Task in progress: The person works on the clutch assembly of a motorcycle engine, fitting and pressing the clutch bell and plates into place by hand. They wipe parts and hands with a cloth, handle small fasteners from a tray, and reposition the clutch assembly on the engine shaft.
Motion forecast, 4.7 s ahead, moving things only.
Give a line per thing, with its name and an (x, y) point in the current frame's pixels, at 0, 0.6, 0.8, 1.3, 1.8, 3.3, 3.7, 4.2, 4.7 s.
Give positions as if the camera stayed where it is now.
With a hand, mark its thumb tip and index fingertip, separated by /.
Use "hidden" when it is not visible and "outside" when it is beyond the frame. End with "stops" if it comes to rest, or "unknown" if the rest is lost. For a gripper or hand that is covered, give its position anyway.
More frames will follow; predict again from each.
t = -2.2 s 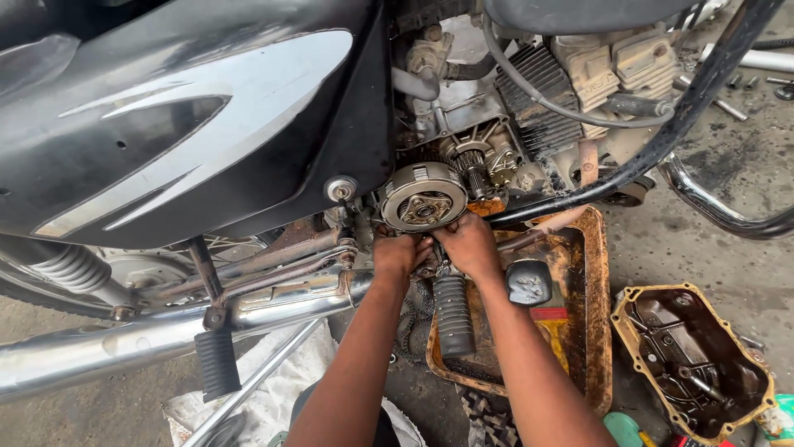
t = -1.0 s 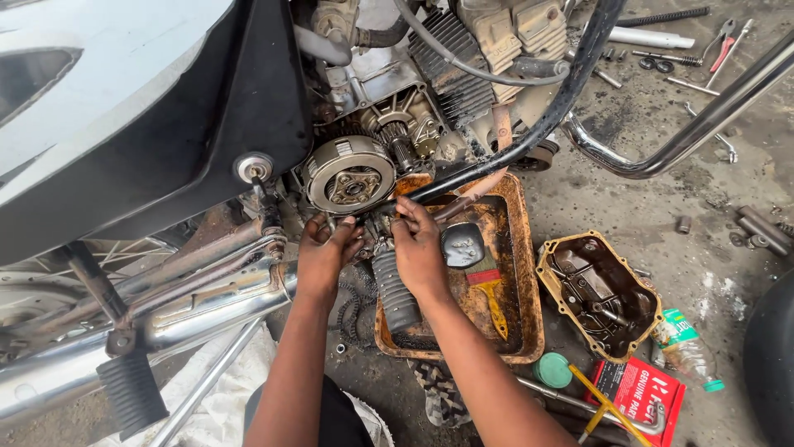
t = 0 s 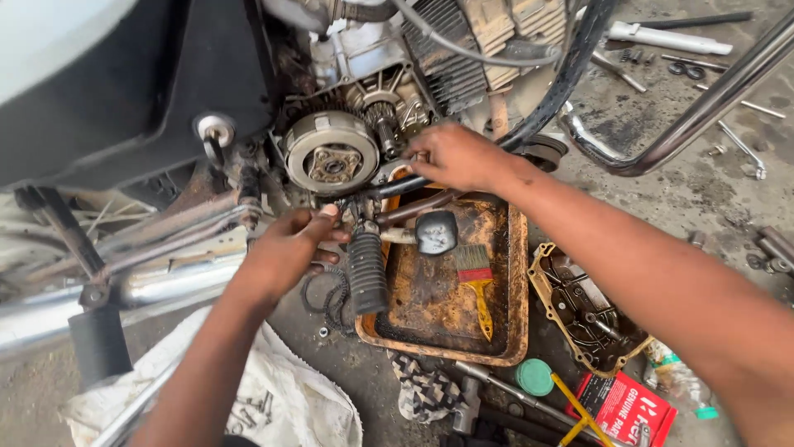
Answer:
white and dark patterned rag: (424, 389) (424, 389) (424, 389) (424, 389) (424, 389) (424, 389) (424, 389) (460, 371) (594, 221)
left hand: (330, 209)/(337, 224) (357, 252)/(351, 225) (354, 242)/(349, 212) (350, 241)/(344, 240) (348, 237)/(340, 230) (471, 244)/(447, 206) (407, 238)/(402, 223) (677, 302)/(656, 266) (593, 266)/(591, 251)
right hand: (410, 166)/(407, 156) (396, 187)/(393, 172) (381, 193)/(384, 177) (375, 198)/(395, 187) (379, 203)/(395, 185) (465, 206)/(459, 199) (487, 255)/(484, 256) (475, 390)/(438, 384) (629, 248)/(597, 229)

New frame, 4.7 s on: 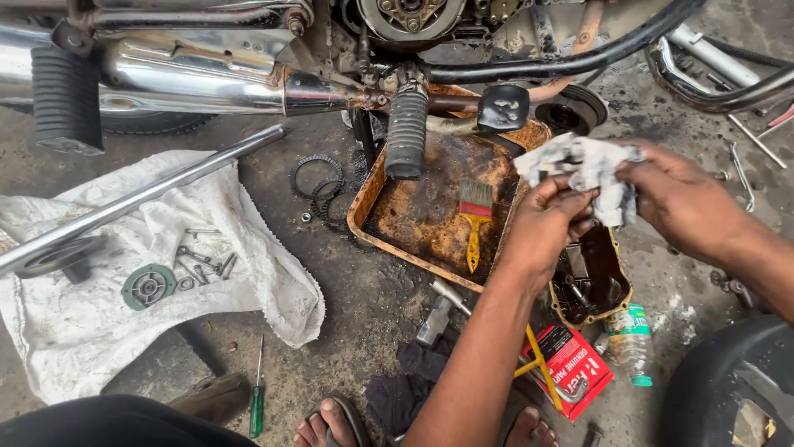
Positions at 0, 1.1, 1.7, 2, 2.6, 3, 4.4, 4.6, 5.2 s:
white and dark patterned rag: (583, 171) (570, 183) (559, 175) (554, 175) (542, 188) (546, 188) (564, 178) (572, 173) (561, 197)
left hand: (576, 197)/(578, 185) (559, 191)/(551, 179) (536, 160)/(532, 139) (556, 174)/(548, 162) (507, 163)/(509, 181) (488, 137)/(471, 142) (542, 186)/(542, 191) (551, 186)/(550, 195) (539, 189)/(532, 204)
right hand: (622, 176)/(596, 156) (576, 183)/(563, 168) (563, 183)/(549, 167) (560, 182)/(544, 181) (551, 196)/(532, 197) (565, 186)/(543, 188) (573, 171)/(555, 166) (583, 166)/(562, 138) (571, 194)/(583, 176)

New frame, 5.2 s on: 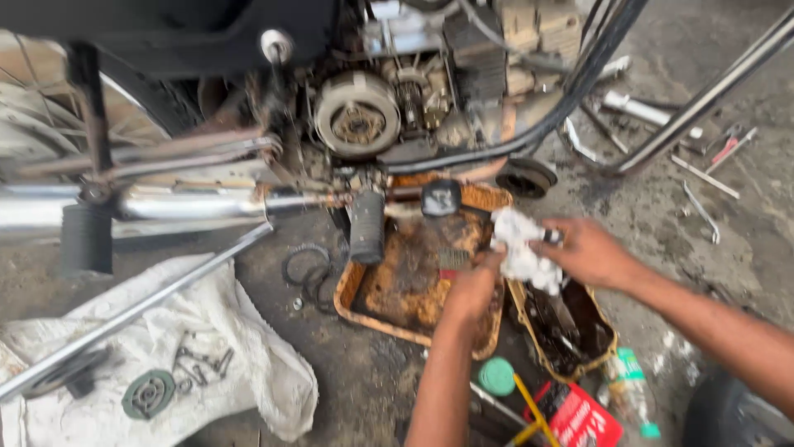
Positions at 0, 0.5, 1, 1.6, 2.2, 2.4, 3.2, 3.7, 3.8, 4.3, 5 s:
white and dark patterned rag: (526, 248) (483, 241) (544, 217) (497, 251) (544, 189) (533, 190) hidden hidden hidden hidden hidden
small silver bolt: hidden hidden hidden hidden hidden hidden hidden hidden hidden (360, 136) (416, 112)
left hand: (501, 247)/(502, 258) (462, 225)/(461, 240) (463, 221)/(477, 226) (460, 223)/(488, 224) (459, 239)/(476, 237) (441, 237)/(450, 225) (397, 249)/(404, 251) (215, 251)/(209, 243) (186, 204)/(181, 189) (354, 144)/(358, 136) (452, 138)/(444, 136)
right hand: (533, 246)/(543, 227) (523, 244)/(506, 229) (554, 207)/(567, 218) (496, 243)/(498, 230) (565, 175)/(556, 187) (558, 177)/(548, 189) (487, 413)/(459, 407) (530, 315)/(484, 263) (524, 258)/(476, 207) (384, 156)/(365, 128) (411, 110)/(404, 104)

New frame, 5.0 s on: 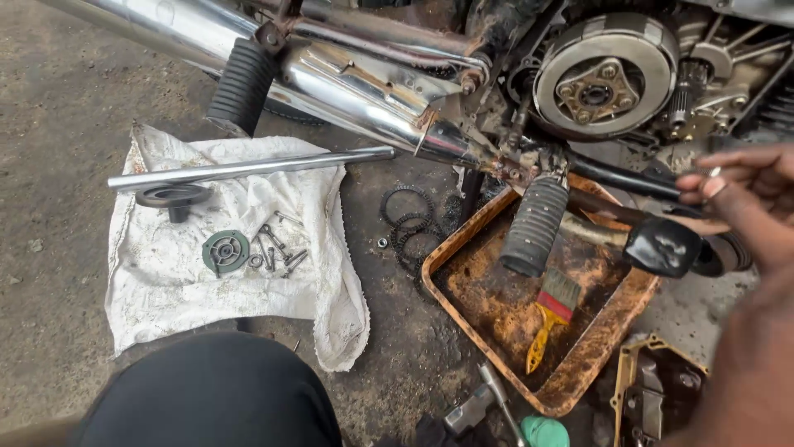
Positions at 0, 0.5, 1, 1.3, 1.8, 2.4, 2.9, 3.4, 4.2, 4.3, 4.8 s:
white and dark patterned rag: hidden hidden outside outside outside (441, 419) stops
small silver bolt: (713, 173) (661, 178) (620, 182) (601, 185) (584, 184) (609, 184) hidden hidden outside (614, 442) (547, 131)
left hand: (743, 233)/(721, 217) (591, 250)/(565, 254) outside outside (418, 412)/(422, 389) (369, 402)/(372, 382) (378, 410)/(366, 383) outside outside/(608, 426) outside/(604, 411) (544, 136)/(541, 116)
right hand: (708, 167)/(699, 152) (596, 181)/(582, 182) (594, 184)/(593, 179) (612, 179)/(606, 173) (591, 174)/(591, 175) (613, 175)/(618, 181) (650, 179)/(652, 180) (667, 210)/(661, 198) outside outside/(639, 445) (772, 138)/outside

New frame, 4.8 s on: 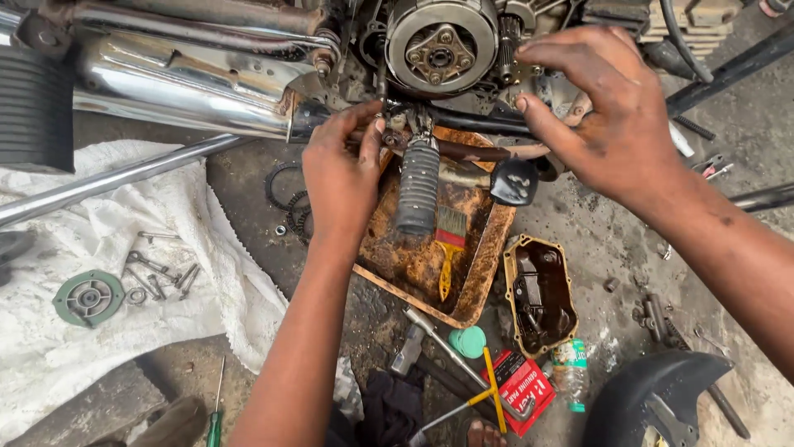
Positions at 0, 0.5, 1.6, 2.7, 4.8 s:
small silver bolt: (378, 117) hidden hidden (297, 318) (389, 157)
left hand: (377, 123)/(370, 104) (374, 126)/(371, 109) (374, 143)/(371, 128) (301, 332)/(296, 326) (385, 166)/(380, 163)
right hand: (524, 104)/(527, 56) (423, 98)/outside (420, 92)/(411, 1) (432, 95)/(414, 11) unknown

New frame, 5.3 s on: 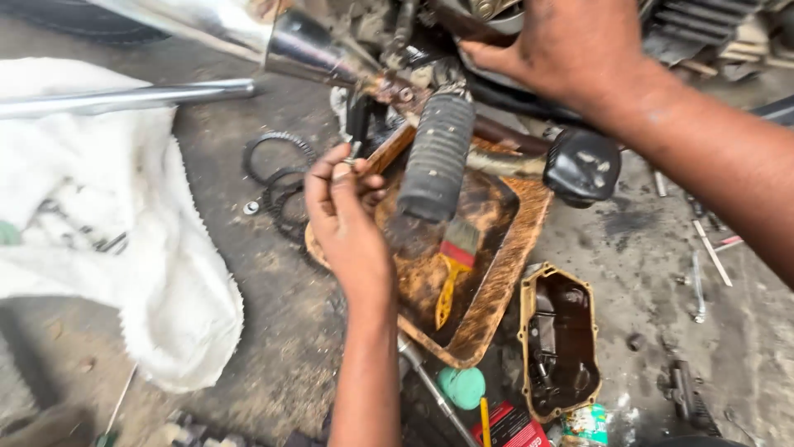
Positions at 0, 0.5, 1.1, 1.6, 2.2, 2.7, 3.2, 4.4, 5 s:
small silver bolt: (351, 156) (454, 302) hidden hidden outside outside (763, 246) (559, 365) hidden
left hand: (337, 172)/(340, 151) (458, 307)/(446, 295) outside (381, 247)/(365, 221) outside outside (504, 110)/outside (533, 73)/outside (536, 22)/(745, 11)

